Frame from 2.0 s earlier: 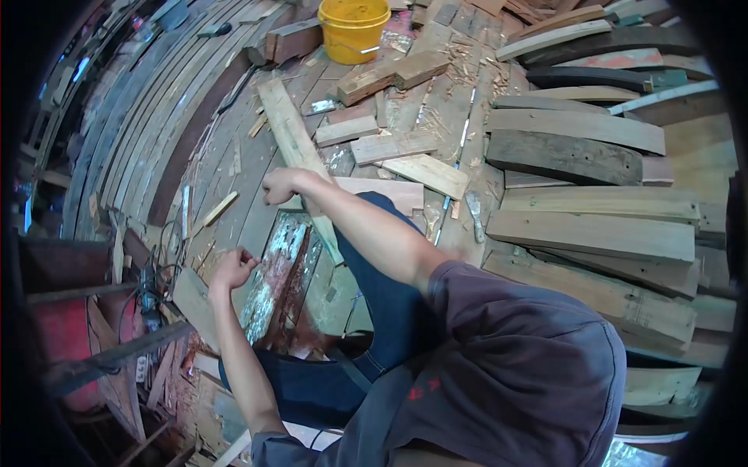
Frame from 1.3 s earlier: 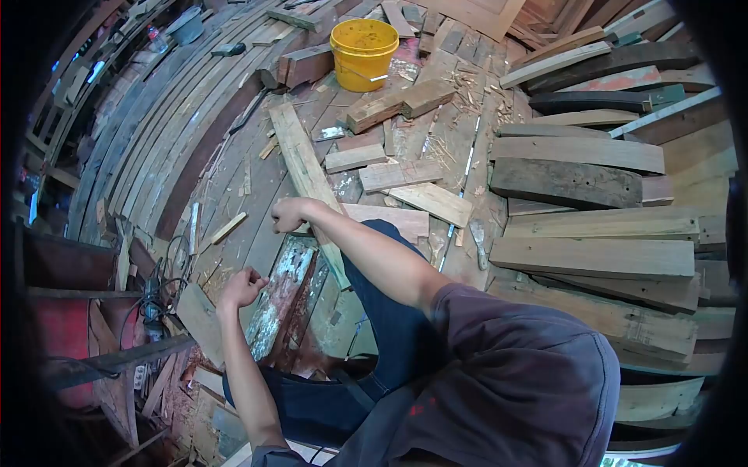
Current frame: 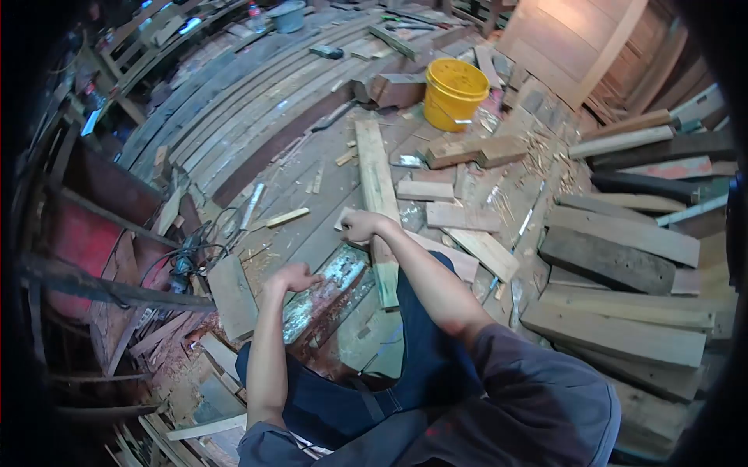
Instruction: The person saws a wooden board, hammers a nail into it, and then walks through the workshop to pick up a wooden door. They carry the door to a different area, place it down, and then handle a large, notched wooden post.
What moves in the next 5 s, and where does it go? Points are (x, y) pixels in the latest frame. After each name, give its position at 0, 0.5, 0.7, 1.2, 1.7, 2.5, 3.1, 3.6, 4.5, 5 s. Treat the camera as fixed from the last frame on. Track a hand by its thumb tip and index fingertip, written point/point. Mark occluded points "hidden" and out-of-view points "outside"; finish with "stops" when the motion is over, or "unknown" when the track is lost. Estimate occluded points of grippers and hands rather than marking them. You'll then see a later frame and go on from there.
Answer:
large notched wooden post with peeling paint: (324, 292) (324, 292) (324, 292) (324, 292) (324, 292) (288, 311) (261, 244) (295, 238) (317, 241) (312, 236)
left hand: (319, 280)/(306, 280) (307, 270)/(294, 270) (291, 271)/(279, 273) (253, 313)/(242, 311) (234, 368)/(223, 368) (210, 358)/(201, 356) (163, 288)/(150, 291) (247, 272)/(209, 237) (305, 289)/(244, 256) (295, 283)/(232, 249)
right hand: (341, 238)/(345, 231) (343, 235)/(352, 231) (339, 235)/(348, 234) (304, 259)/(311, 250) (276, 329)/(260, 311) (279, 331)/(252, 304) (270, 277)/(255, 229) (309, 280)/(289, 223) (319, 277)/(304, 241) (305, 273)/(297, 227)

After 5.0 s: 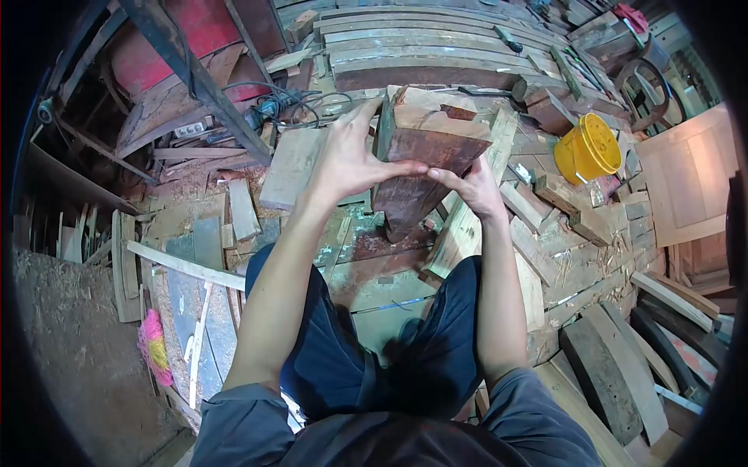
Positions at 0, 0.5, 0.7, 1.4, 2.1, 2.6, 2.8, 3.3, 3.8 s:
large notched wooden post with peeling paint: (423, 161) (421, 150) (418, 144) (421, 141) (373, 119) (322, 132) (314, 146) (309, 184) (316, 192)
left hand: (423, 172)/(382, 98) (431, 158)/(393, 89) (429, 156)/(396, 89) (384, 103)/(360, 79) (392, 131)/(329, 80) (311, 103)/(277, 93) (285, 107)/(260, 106) (245, 140)/(252, 148) (245, 161)/(253, 164)
right hand: (431, 173)/(447, 132) (451, 153)/(461, 128) (463, 154)/(466, 131) (442, 145)/(459, 127) (381, 154)/(420, 117) (404, 155)/(429, 125) (410, 154)/(432, 125) (407, 153)/(426, 128) (405, 154)/(420, 133)

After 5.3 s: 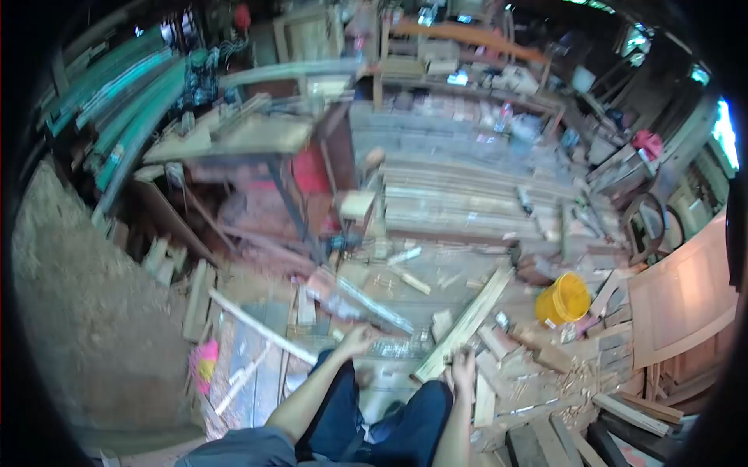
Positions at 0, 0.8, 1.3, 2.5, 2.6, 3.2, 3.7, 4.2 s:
left hand: (379, 335)/(374, 338) (334, 415)/(333, 412) outside (315, 332)/(308, 331) (330, 316)/(315, 312) (489, 159)/(465, 167) (491, 112)/(476, 111) (468, 39)/(463, 43)
right hand: (455, 354)/(463, 347) outside outside (576, 365)/(571, 353) (577, 344)/(571, 336) (595, 182)/(592, 187) (598, 152)/(598, 159) (561, 63)/(564, 73)

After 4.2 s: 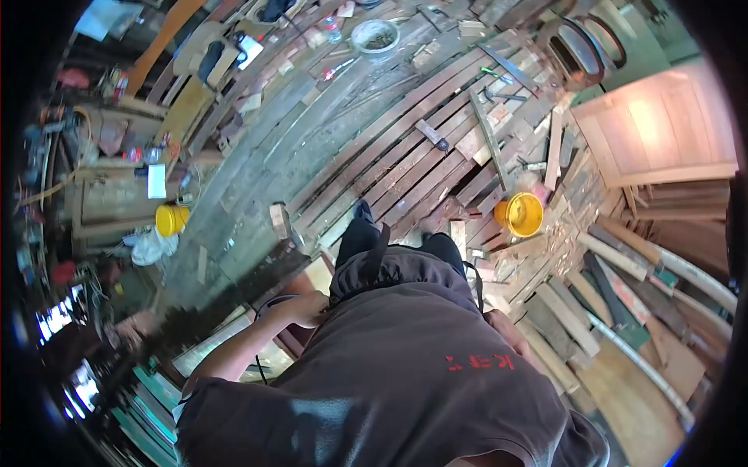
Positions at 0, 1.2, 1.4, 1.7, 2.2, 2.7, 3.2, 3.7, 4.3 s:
left hand: (331, 319)/(327, 316) (374, 144)/(370, 150) (391, 137)/(386, 133) (390, 99)/(387, 90) (376, 71)/(374, 79) (358, 46)/(364, 59) (325, 53)/(328, 61) (323, 50)/(323, 44) (378, 45)/(374, 52)
right hand: (476, 334)/(481, 329) (492, 172)/(489, 180) (473, 163)/(469, 164) (477, 123)/(478, 124) (440, 99)/(445, 103) (427, 100)/(432, 110) (397, 95)/(403, 102) (407, 89)/(412, 93) (411, 103)/(417, 109)

